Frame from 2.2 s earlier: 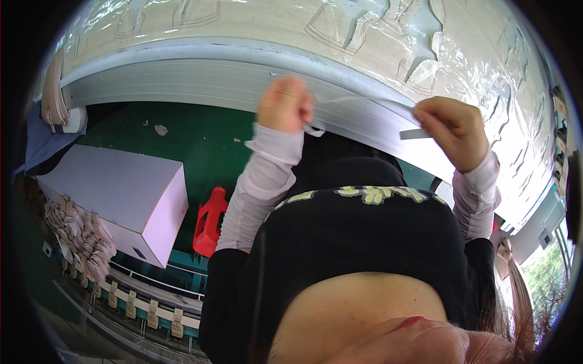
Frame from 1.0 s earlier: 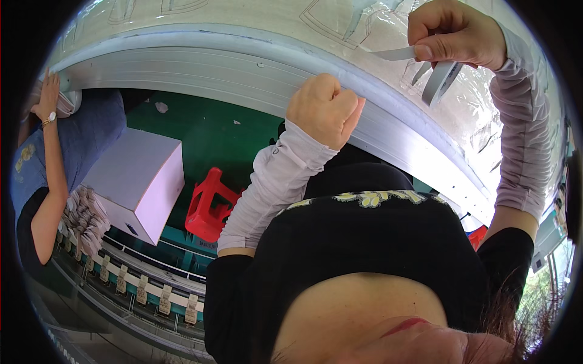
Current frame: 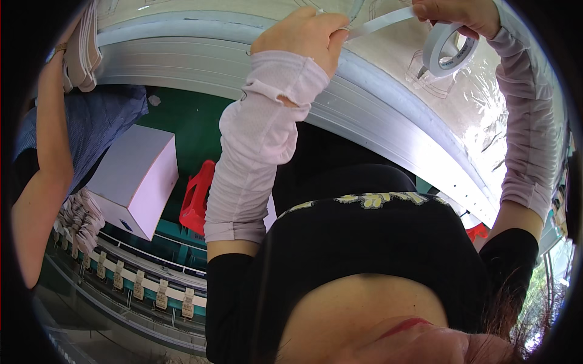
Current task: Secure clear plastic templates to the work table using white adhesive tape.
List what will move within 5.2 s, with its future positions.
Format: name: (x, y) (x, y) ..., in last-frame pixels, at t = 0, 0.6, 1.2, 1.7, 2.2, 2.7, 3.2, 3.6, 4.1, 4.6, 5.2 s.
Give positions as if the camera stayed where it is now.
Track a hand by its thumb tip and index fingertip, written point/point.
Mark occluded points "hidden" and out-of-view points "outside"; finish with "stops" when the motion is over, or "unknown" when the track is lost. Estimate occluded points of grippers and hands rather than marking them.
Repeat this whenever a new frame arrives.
white tape roll: (450, 48) (444, 27) (432, 20) (415, 24) (405, 27) (409, 25) (414, 22) (417, 20) (413, 22) hidden hidden
left hand: (332, 42)/(338, 30) (346, 37)/(335, 38) (345, 34)/(328, 35) (350, 35)/(333, 35) (329, 52)/(322, 49) (341, 62)/(348, 36) (350, 44)/(354, 21) (361, 24)/(355, 18) (356, 20)/(360, 5) (327, 43)/(331, 39) (332, 39)/(331, 37)
right hand: (415, 12)/(423, 20) outside (377, 1)/outside outside outside outside outside outside outside (378, 7)/(386, 1) outside

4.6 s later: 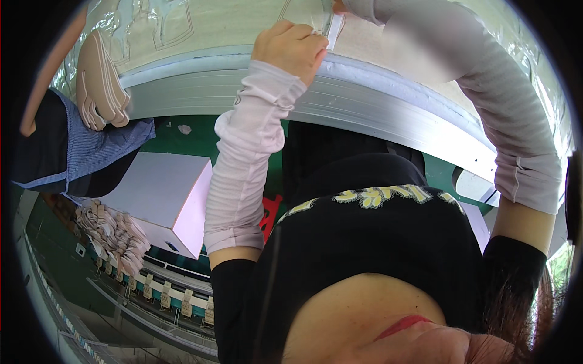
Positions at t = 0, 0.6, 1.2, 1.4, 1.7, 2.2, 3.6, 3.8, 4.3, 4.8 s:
white tape roll: hidden hidden hidden hidden hidden (377, 17) (377, 18) (376, 17) (378, 17) (392, 9)
white tape backing strip: hidden hidden hidden hidden hidden hidden (264, 107) (266, 104) (271, 98) (304, 86)
left hand: (318, 52)/(319, 47) (323, 46)/(322, 45) (324, 52)/(322, 50) (321, 52)/(320, 50) (320, 37)/(321, 32) (320, 48)/(318, 44) (312, 43)/(313, 41) (316, 44)/(315, 43) (316, 16)/(314, 14) outside
right hand: (351, 6)/outside outside outside (336, 1)/outside outside (338, 2)/outside (333, 1)/outside (332, 3)/outside outside outside

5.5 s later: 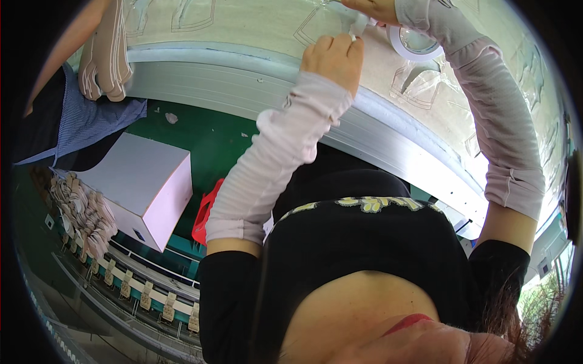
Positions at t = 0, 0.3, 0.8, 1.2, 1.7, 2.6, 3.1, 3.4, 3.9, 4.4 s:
white tape roll: (415, 39) (419, 43) (420, 38) (413, 66) (464, 169) (423, 162) (421, 168) (429, 177) (433, 172) (423, 198)
white tape backing strip: hidden hidden hidden hidden (295, 112) (315, 98) (305, 103) (302, 88) (339, 97) hidden
left hand: (353, 59)/(358, 45) (351, 48)/(356, 30) (352, 47)/(353, 30) (359, 42)/(354, 34) (342, 24)/(337, 26) (321, 26)/(334, 23) (328, 23)/(337, 25) (330, 13)/(332, 17) (343, 1)/outside (409, 194)/(423, 182)
right hand: (337, 3)/(374, 9) (345, 19)/(384, 22) (367, 5)/(383, 12) (396, 33)/(411, 32) (481, 123)/(464, 128) (422, 127)/(415, 136) (424, 134)/(418, 146) (435, 144)/(428, 155) (438, 147)/(430, 153) (441, 198)/(460, 163)

